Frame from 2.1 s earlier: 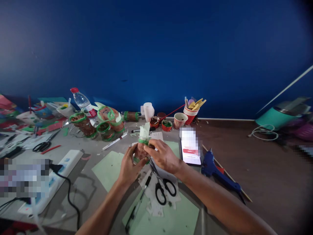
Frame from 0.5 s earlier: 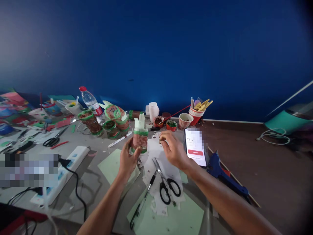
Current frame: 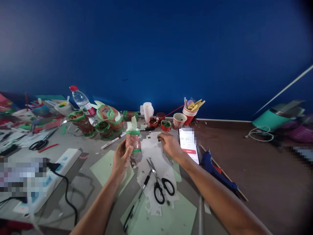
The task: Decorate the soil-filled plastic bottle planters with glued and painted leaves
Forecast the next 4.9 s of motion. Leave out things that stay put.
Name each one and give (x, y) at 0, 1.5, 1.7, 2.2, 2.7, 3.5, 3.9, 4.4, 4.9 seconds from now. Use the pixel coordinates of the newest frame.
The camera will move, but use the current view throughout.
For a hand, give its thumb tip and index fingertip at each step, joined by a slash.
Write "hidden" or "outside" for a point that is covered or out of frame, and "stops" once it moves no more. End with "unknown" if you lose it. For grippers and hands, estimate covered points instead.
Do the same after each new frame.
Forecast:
black and clear pen: (138, 199) (138, 199) (138, 199) (138, 199) (138, 199) (137, 195) (158, 148) (153, 134) (153, 133)
left hand: (132, 145)/(130, 138) (131, 144)/(132, 139) (132, 144)/(133, 138) (126, 143)/(126, 138) (128, 144)/(129, 139) (126, 144)/(126, 140) (125, 144)/(126, 140) (124, 144)/(125, 140) (137, 152)/(139, 147)
right hand: (161, 139)/(156, 139) (159, 136)/(154, 136) (155, 138)/(153, 138) (159, 163)/(157, 162) (155, 181)/(152, 180) (146, 177)/(147, 180) (167, 143)/(165, 145) (162, 134)/(160, 133) (159, 132)/(158, 132)

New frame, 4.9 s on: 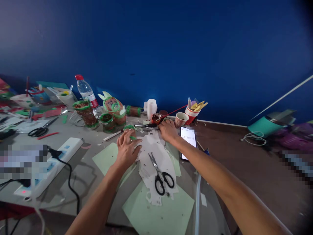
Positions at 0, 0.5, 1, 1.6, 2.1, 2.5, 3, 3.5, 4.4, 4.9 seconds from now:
black-handled scissors: (159, 173) (159, 173) (158, 174) (162, 173) (173, 168) (169, 171) (166, 168) (184, 165) (190, 146) (183, 149)
black and clear pen: (155, 129) (153, 133) (156, 137) stops
right hand: (161, 129)/(160, 129) (160, 131)/(158, 130) (157, 180)/(160, 175) (168, 183)/(165, 175) (186, 173)/(181, 176) (185, 175)/(175, 175) (182, 170)/(174, 176) (201, 172)/(183, 172) (202, 151)/(188, 148) (195, 153)/(180, 149)

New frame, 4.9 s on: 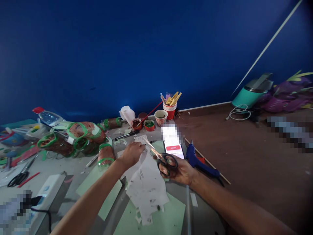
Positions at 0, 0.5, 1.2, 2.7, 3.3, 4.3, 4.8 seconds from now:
black-handled scissors: (160, 158) (162, 152) (161, 153) (157, 163) (158, 164) (158, 168) (157, 169)
black and clear pen: (142, 145) (142, 145) (142, 145) (142, 145) (142, 145) (138, 139) (132, 136)
left hand: (139, 151)/(143, 151) (139, 153)/(145, 152) (133, 152)/(139, 151) (131, 202)/(128, 193) (131, 188)/(129, 182) (122, 148)/(126, 142) (126, 142)/(125, 138)
right hand: (169, 162)/(156, 160) (171, 156)/(159, 155) (169, 157)/(157, 156) (165, 166)/(154, 164) (165, 167)/(154, 166) (168, 175)/(153, 169) (166, 177)/(152, 169)

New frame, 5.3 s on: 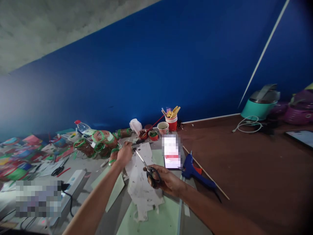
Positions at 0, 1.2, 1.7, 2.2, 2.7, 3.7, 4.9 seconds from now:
black-handled scissors: (148, 170) (146, 175) (146, 173) (144, 185) (148, 175) (149, 172) (149, 172)
white paper sheet with cut edges and small drawings: (142, 181) (139, 174) (131, 170) (108, 138) (109, 140) (129, 142) (131, 143)
left hand: (132, 149)/(133, 145) (130, 191)/(130, 187) (130, 186)/(130, 184) (118, 157)/(119, 158) (128, 154)/(126, 150) (139, 159)/(139, 159) (140, 160)/(141, 158)
right hand: (153, 174)/(145, 171) (148, 180)/(144, 177) (151, 182)/(144, 174) (146, 203)/(141, 188) (145, 184)/(145, 176) (145, 179)/(144, 176) (147, 181)/(143, 169)

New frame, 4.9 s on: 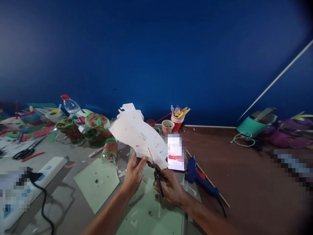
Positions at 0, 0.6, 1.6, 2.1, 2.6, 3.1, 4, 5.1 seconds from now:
white paper sheet with cut edges and small drawings: (137, 135) (134, 137) (126, 138) (132, 140) (133, 140) (134, 140) (136, 140) (115, 137)
left hand: (146, 156)/(146, 154) (148, 157)/(146, 158) (147, 157)/(147, 160) (148, 158)/(147, 165) (148, 157)/(148, 163) (148, 157)/(149, 163) (148, 157)/(147, 165) (140, 151)/(138, 154)
right hand: (153, 182)/(148, 167) (155, 180)/(150, 165) (155, 182)/(149, 168) (153, 180)/(149, 169) (153, 179)/(150, 169) (154, 178)/(151, 171) (154, 177)/(153, 171) (158, 185)/(151, 180)

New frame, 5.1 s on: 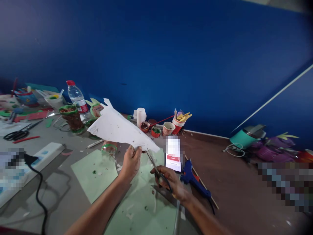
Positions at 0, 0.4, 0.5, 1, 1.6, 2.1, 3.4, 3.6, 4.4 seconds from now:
black-handled scissors: (157, 171) (163, 170) (165, 167) (162, 166) (162, 166) (161, 168) stops
white paper sheet with cut edges and small drawings: (120, 129) (124, 123) (126, 123) (138, 120) (132, 123) (138, 122) (154, 124) (158, 130) (152, 124)
right hand: (161, 180)/(151, 175) (170, 179)/(159, 174) (173, 176)/(160, 172) (165, 173)/(158, 171) (166, 176)/(159, 172) (161, 175)/(157, 172) (164, 172)/(156, 171) (161, 173)/(156, 171) (158, 175)/(154, 171)

